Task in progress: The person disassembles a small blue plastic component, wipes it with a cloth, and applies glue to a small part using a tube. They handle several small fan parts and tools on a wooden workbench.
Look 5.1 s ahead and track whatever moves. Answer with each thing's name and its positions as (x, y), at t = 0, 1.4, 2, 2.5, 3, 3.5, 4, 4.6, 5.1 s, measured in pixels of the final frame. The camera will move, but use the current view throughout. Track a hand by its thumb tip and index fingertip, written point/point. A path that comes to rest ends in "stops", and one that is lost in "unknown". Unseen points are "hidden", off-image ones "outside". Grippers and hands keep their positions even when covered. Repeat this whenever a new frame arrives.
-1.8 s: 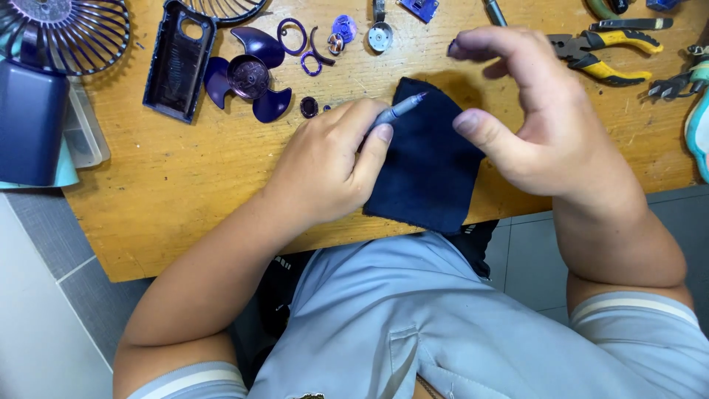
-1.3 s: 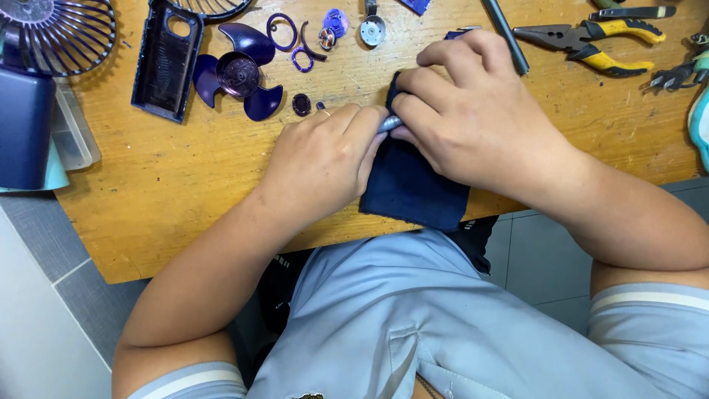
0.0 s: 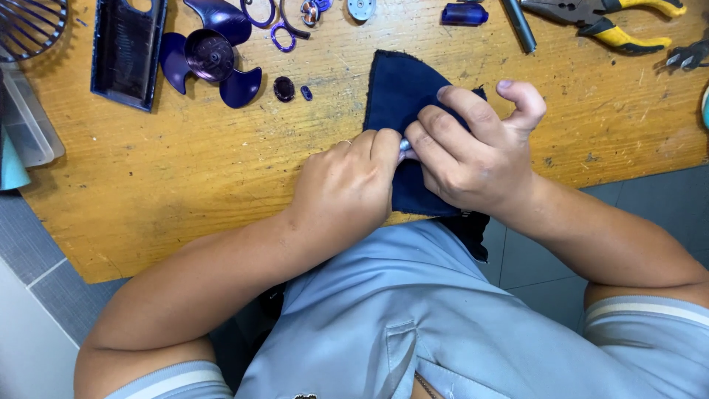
grey-blue marker barrel: (401, 147) (404, 138) (405, 138) (404, 134) (414, 144) (415, 156) (412, 154) (407, 147) (413, 149)
grey marker tip section: (408, 144) (414, 132) (415, 133) (413, 131) (423, 141) (422, 152) (421, 150) (415, 143) (420, 147)
left hand: (386, 152)/(382, 165) (397, 142)/(396, 140) (398, 142)/(399, 141) (398, 142)/(400, 137) (410, 149)/(407, 148) (408, 155)/(402, 169) (413, 171)/(393, 162) (411, 155)/(385, 159) (409, 155)/(392, 163)
right hand: (421, 136)/(419, 129) (424, 128)/(429, 127) (424, 130)/(431, 129) (423, 122)/(429, 128) (422, 138)/(436, 132) (429, 147)/(427, 142) (435, 138)/(427, 139) (439, 128)/(432, 126) (447, 138)/(441, 136)

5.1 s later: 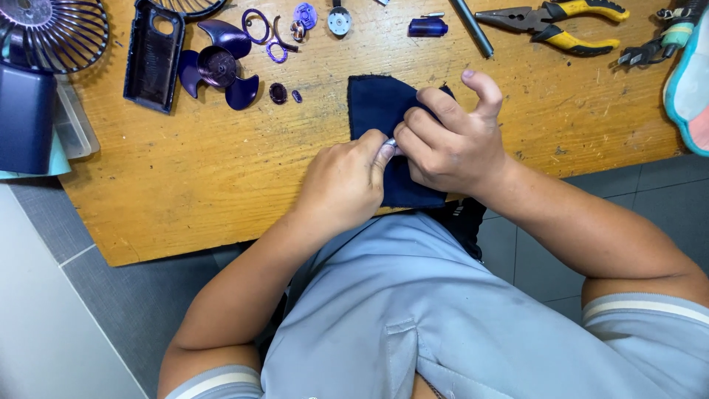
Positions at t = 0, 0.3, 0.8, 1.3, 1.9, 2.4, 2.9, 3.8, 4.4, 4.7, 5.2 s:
grey-blue marker barrel: (389, 144) (389, 142) (386, 142) (385, 142) (392, 153) (400, 161) (398, 160) (401, 157) (403, 155) (400, 150) (372, 123)
grey marker tip section: (394, 142) (394, 140) (392, 140) (391, 140) (397, 150) (407, 159) (405, 157) hidden hidden hidden (443, 103)
left hand: (388, 151)/(374, 159) (385, 150)/(376, 158) (384, 151)/(378, 159) (381, 146)/(387, 149) (394, 161)/(376, 168) (399, 171)/(379, 176) (398, 168)/(380, 167) (405, 161)/(386, 173) (400, 157)/(389, 169) (396, 151)/(388, 162) (378, 141)/(366, 155)
right hand: (412, 131)/(411, 131) (412, 128)/(411, 130) (411, 130)/(411, 138) (413, 129)/(407, 140) (395, 142)/(408, 136) (397, 156)/(412, 149) (405, 145)/(409, 143) (414, 137)/(420, 144) (409, 153)/(420, 141) (404, 143)/(419, 136) (466, 79)/(459, 82)

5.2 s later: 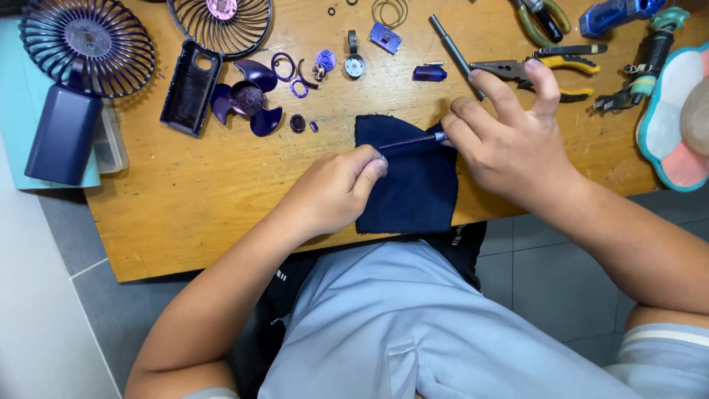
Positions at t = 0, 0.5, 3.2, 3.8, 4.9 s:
grey-blue marker barrel: (377, 153) (375, 185) (322, 145) (327, 130) hidden
grey marker tip section: (440, 136) (461, 158) (420, 162) stops
dark purple ink reservoir stick: (407, 143) (428, 153) (384, 143) stops
left hand: (381, 168)/(370, 181) (372, 194)/(380, 185) (376, 200)/(376, 183) (388, 199)/(374, 149) (371, 168)/(353, 143)
right hand: (459, 117)/(453, 120) (462, 156)/(470, 152) outside (405, 202)/(398, 152) (402, 207)/(419, 180)

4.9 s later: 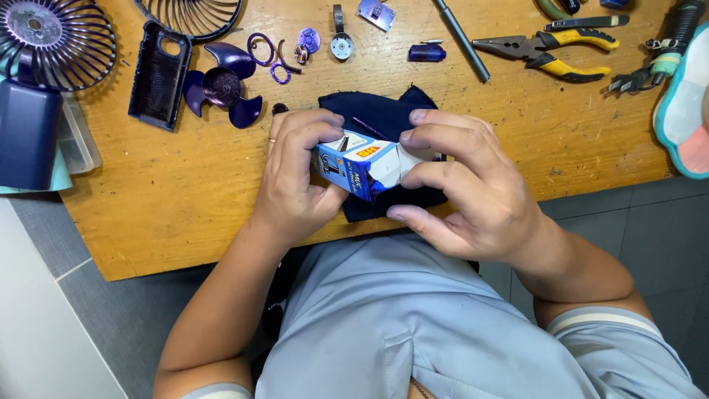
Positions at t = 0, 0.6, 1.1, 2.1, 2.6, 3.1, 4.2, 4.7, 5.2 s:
small blue cardboard ink box: (360, 164) (361, 167) (364, 166) (368, 131) hidden hidden hidden hidden hidden
grey ink bottle with blue nozzle: hidden hidden hidden (447, 132) (564, 111) (496, 116) (389, 175) (388, 174) (378, 169)
left hand: (357, 162)/(335, 136) (355, 164)/(335, 137) (335, 162)/(337, 135) (359, 136)/(350, 101) unknown
right hand: (389, 209)/(407, 179) (387, 220)/(393, 181) (398, 192)/(399, 159) (543, 140)/(546, 115) (667, 122)/(670, 117) (552, 118)/(557, 111) (410, 170)/(406, 161) (408, 167)/(406, 156) (408, 162)/(414, 146)

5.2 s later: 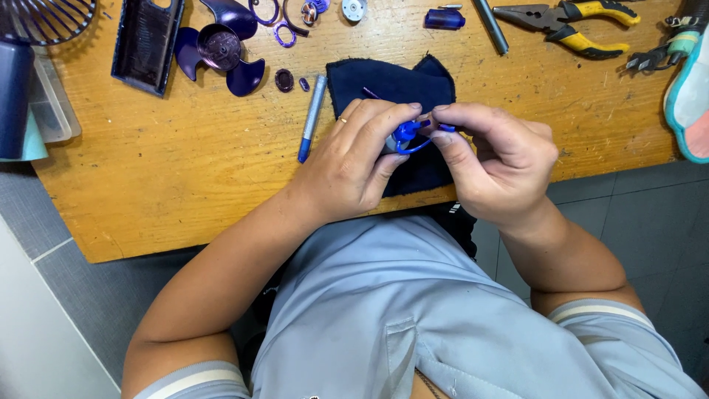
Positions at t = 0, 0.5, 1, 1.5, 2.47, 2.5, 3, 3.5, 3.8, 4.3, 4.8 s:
grey marker tip section: (423, 128) (423, 128) (423, 128) (423, 128) (423, 128) (423, 128) (423, 128) (423, 128) (429, 120) (409, 113) (410, 114)
dark purple ink reservoir stick: (372, 94) (372, 94) (372, 94) (372, 94) (372, 94) (372, 94) (372, 94) (372, 94) (394, 96) (389, 92) (387, 89)
grey ink bottle with blue nozzle: (399, 137) (382, 138) (384, 144) (385, 147) (364, 125) (362, 124) (363, 114) (393, 162) stops
left hand: (403, 150)/(415, 109) (405, 168)/(398, 107) (405, 159)/(405, 105) (397, 157)/(406, 99) (386, 138)/(393, 83) (385, 135)/(391, 85) (370, 137)/(381, 65) (389, 173)/(398, 132) (401, 192)/(385, 121) (393, 124)/(390, 75) (398, 110)/(405, 96)
right hand: (433, 130)/(440, 112) (415, 133)/(414, 120) (406, 140)/(396, 127) (407, 139)/(395, 123) (441, 128)/(440, 94) (440, 128)/(439, 96) (445, 122)/(443, 90) (415, 133)/(414, 90) (425, 123)/(423, 88) (412, 118)/(423, 71) (412, 118)/(420, 73)

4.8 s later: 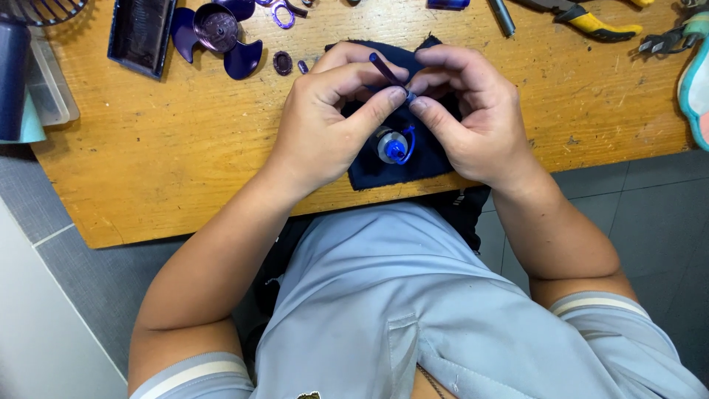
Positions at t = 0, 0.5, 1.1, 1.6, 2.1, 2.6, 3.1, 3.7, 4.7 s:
grey marker tip section: (411, 98) (436, 83) (428, 92) stops
dark purple ink reservoir stick: (388, 72) (359, 50) (392, 90) (390, 91) (389, 93) (393, 102) (402, 113) (382, 63) (387, 56)
grey ink bottle with blue nozzle: (392, 146) (392, 146) (392, 146) (392, 146) (403, 143) (495, 41) outside (450, 4) (455, 38)
left hand: (398, 93)/(405, 78) (370, 66)/(371, 57) (391, 92)/(395, 80) (389, 93)/(392, 81) (387, 93)/(390, 82) (398, 110)/(403, 99) (401, 122)/(403, 110) (391, 81)/(391, 68) (391, 81)/(384, 72)
right hand: (413, 102)/(422, 55) (439, 91)/(446, 49) (410, 174)/(425, 107) (381, 179)/(421, 144) (380, 163)/(417, 132) (454, 74)/outside (427, 32)/outside (422, 33)/outside (448, 39)/(467, 25)

